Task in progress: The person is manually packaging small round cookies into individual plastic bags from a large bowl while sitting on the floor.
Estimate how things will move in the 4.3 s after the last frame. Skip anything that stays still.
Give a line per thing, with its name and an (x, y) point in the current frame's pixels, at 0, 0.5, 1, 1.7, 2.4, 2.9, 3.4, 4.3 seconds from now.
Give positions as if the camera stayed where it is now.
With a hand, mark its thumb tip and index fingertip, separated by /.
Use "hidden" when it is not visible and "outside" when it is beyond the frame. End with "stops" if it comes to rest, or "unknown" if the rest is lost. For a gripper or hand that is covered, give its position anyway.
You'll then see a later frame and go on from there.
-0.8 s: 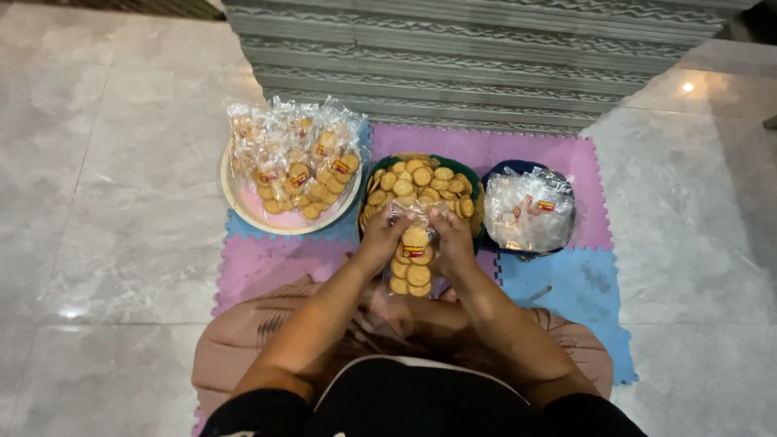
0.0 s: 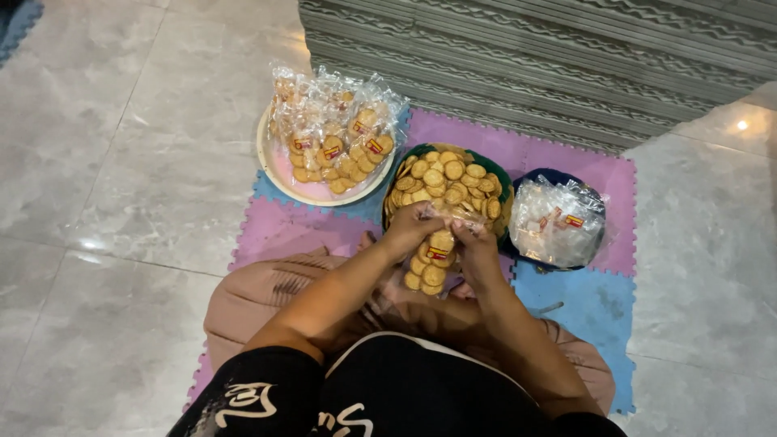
clear bag filled with cookies: (433, 256) (425, 241) (315, 148) (292, 138) (314, 147) (308, 136) stops
empty clear bag with red label: (566, 223) (566, 223) (566, 223) (566, 223) (570, 227) (579, 202) (457, 206) (430, 260)
left hand: (448, 221)/(440, 223) (423, 255)/(418, 224) (303, 165)/(299, 159) (281, 153)/(272, 137) (320, 181)/(309, 143) (329, 182)/(298, 148) (417, 158)/(439, 176) (467, 248)/(495, 226)
right hand: (455, 219)/(457, 221) (463, 219)/(460, 222) (520, 224)/(528, 224) (567, 253)/(610, 235) (589, 252)/(600, 246) (595, 230)/(606, 225) (474, 242)/(482, 223) (466, 256)/(473, 242)

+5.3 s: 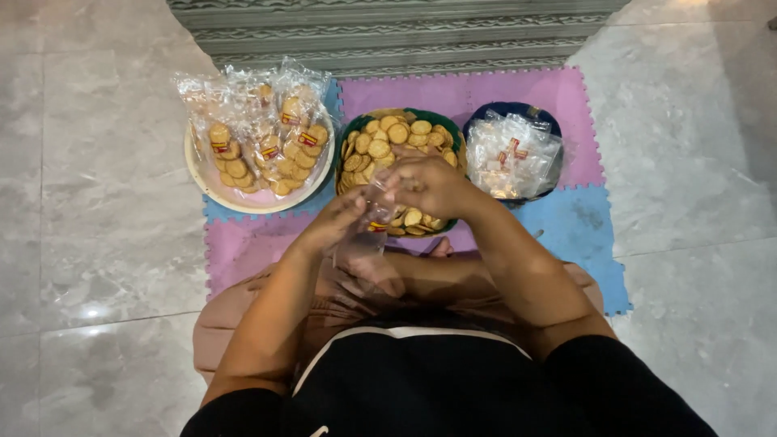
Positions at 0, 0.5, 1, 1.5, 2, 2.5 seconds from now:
empty clear bag with red label: (369, 231) (335, 216) (344, 222) (346, 220) (344, 218) (348, 210)
left hand: (365, 194)/(384, 186) (283, 191)/(322, 192) (298, 195)/(346, 191) (300, 194)/(349, 191) (297, 191)/(346, 188) (302, 186)/(343, 171)
right hand: (391, 203)/(388, 191) (432, 213)/(430, 207) (424, 215)/(411, 200) (424, 215)/(414, 203) (416, 225)/(418, 215) (428, 216)/(417, 207)

